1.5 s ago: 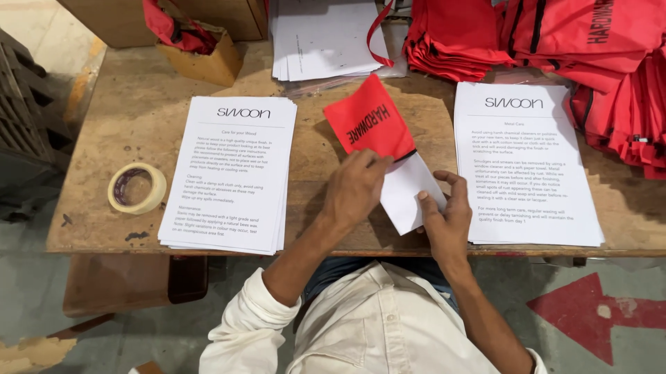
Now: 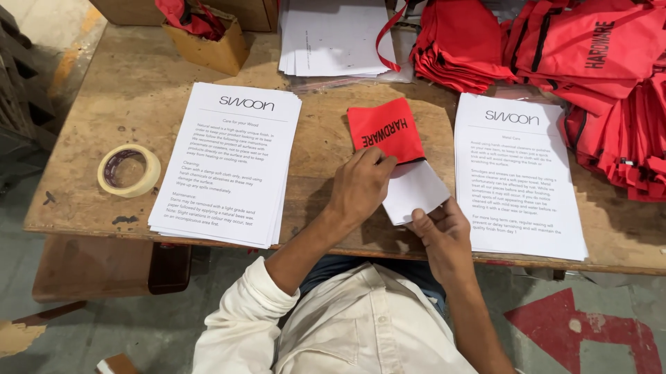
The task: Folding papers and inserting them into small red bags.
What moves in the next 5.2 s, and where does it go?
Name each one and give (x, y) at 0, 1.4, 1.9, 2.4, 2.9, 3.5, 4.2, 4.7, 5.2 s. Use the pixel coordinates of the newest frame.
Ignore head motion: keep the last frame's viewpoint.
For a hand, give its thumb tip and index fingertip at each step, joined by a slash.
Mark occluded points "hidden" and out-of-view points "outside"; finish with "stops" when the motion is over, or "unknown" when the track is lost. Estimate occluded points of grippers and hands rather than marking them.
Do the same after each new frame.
red HARDWARE bag: (385, 133) (407, 162) (603, 128) outside outside outside hidden hidden hidden
left hand: (383, 171)/(390, 164) (410, 193)/(418, 181) (505, 189)/(514, 180) outside outside outside (403, 184)/(405, 164) (326, 150)/(309, 126) (297, 151)/(286, 141)
right hand: (418, 208)/(422, 190) (416, 198)/(418, 192) (651, 183)/(649, 187) outside outside outside (485, 140)/(483, 124) (411, 101)/(407, 87) (339, 104)/(331, 93)

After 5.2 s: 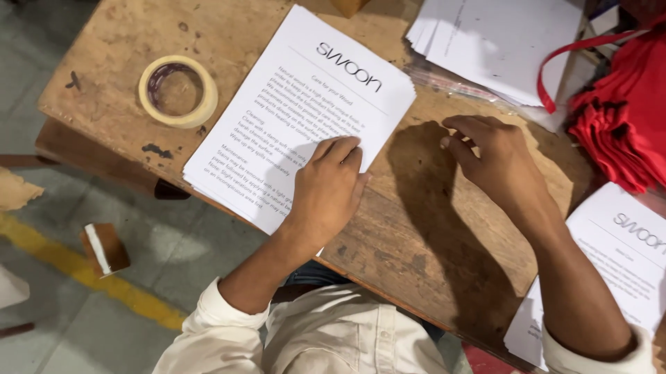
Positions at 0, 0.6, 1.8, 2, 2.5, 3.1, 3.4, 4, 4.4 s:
wood care instruction sheet: (300, 125) (300, 125) (307, 157) (312, 158) (371, 203) (383, 204) (382, 204) stops
metal care instruction sheet: (614, 260) (614, 260) (614, 260) (614, 260) (614, 260) (614, 260) (614, 260) (603, 282) (603, 280)
left hand: (364, 176)/(355, 156) (296, 280)/(306, 231) (302, 262)/(302, 235) (299, 246)/(299, 230) (413, 300)/(412, 292) (439, 306)/(436, 299) (438, 305)/(434, 297) stops
right hand: (445, 142)/(443, 120) (421, 225)/(421, 200) (422, 289)/(419, 261) (426, 294)/(423, 267) outside outside outside/(584, 372) outside/(600, 370) outside

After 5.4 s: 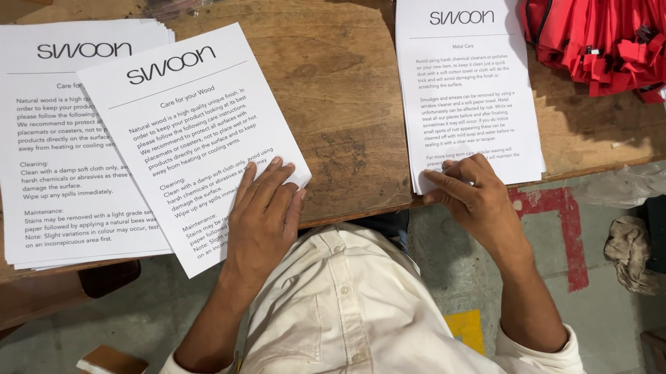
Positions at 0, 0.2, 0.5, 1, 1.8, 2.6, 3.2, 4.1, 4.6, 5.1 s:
wood care instruction sheet: (195, 145) (195, 146) (195, 147) (194, 146) (310, 150) (266, 206) (245, 173) hidden hidden (240, 121)
metal care instruction sheet: (468, 91) (468, 92) (468, 92) (469, 92) (386, 87) (332, 123) (329, 117) (348, 125) (341, 123) (276, 76)
assembly diagram sheet: hidden hidden hidden hidden outside outside outside outside outside (323, 116)
left hand: (302, 193)/(297, 187) (302, 194)/(297, 187) (301, 193)/(296, 187) (302, 194)/(296, 187) (368, 220)/(374, 209) (344, 247)/(347, 243) (315, 235)/(317, 229) (310, 226)/(315, 212) (311, 220)/(313, 207) (289, 214)/(293, 202)
right hand: (431, 196)/(426, 171) (423, 201)/(423, 170) (427, 199)/(420, 170) (437, 188)/(435, 175) (422, 166)/(423, 162) (289, 193)/(303, 186) (304, 180)/(303, 167) outside (261, 10)/(248, 12) (310, 230)/(293, 201)

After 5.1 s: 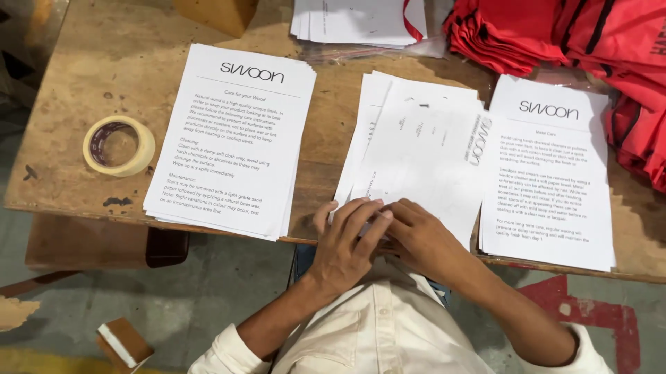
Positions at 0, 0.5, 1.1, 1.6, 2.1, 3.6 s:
wood care instruction sheet: (359, 145) (324, 129) (340, 165) (468, 137) (445, 143) (431, 137)
metal care instruction sheet: (377, 119) (398, 143) (423, 170) (468, 137) (445, 143) (431, 137)
assembly diagram sheet: (427, 156) (398, 147) (436, 160) (470, 138) (447, 143) (432, 137)
left hand: (370, 229)/(388, 216) (369, 216)/(379, 204) (438, 254)/(432, 207) (353, 127)/(352, 109) (352, 116)/(337, 94) (327, 111)/(325, 104)
right hand: (383, 248)/(376, 219) (488, 240)/(515, 218) (469, 213)/(473, 204) (534, 159)/(549, 142) (521, 142)/(520, 133) (492, 154)/(494, 150)

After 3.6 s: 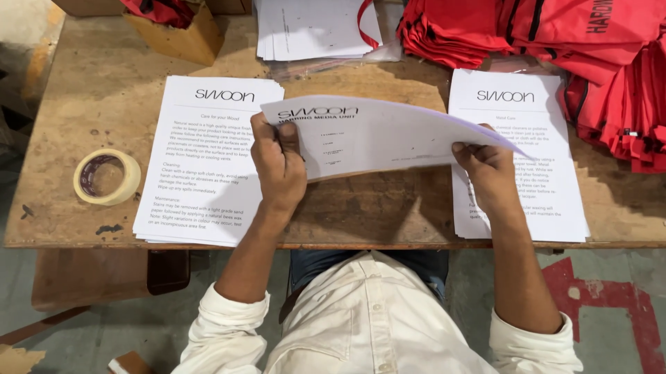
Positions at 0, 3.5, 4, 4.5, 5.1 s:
wood care instruction sheet: (390, 137) (393, 192) (374, 183) (371, 180) (381, 153)
left hand: (287, 124)/(286, 118) (388, 159)/(388, 144) (350, 144)/(358, 125) (346, 139)/(355, 127) (354, 129)/(369, 92)

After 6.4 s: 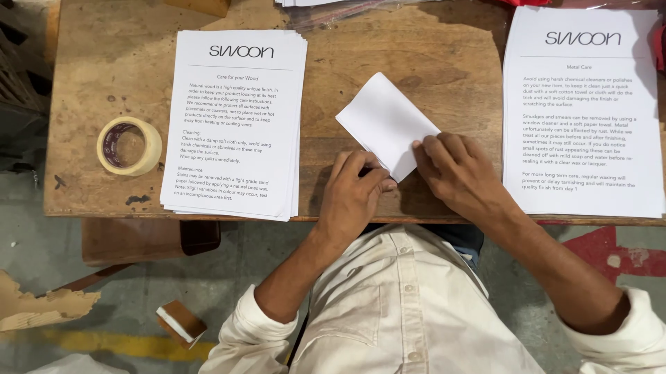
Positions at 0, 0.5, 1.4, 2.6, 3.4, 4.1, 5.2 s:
wood care instruction sheet: (388, 125) (389, 126) (393, 126) (388, 128) (384, 129) (400, 98) (497, 106)
red HARDWARE bag: hidden hidden hidden hidden outside outside (381, 118)
left hand: (393, 184)/(389, 173) (393, 182)/(388, 173) (411, 168)/(431, 127) (377, 122)/(400, 88) (375, 114)/(402, 83) (365, 90)/(360, 89) (469, 170)/(481, 136)
right hand: (435, 164)/(423, 139) (433, 170)/(418, 142) (462, 168)/(452, 146) (446, 173)/(451, 168) (404, 121)/(417, 106) outside (507, 126)/(518, 109)

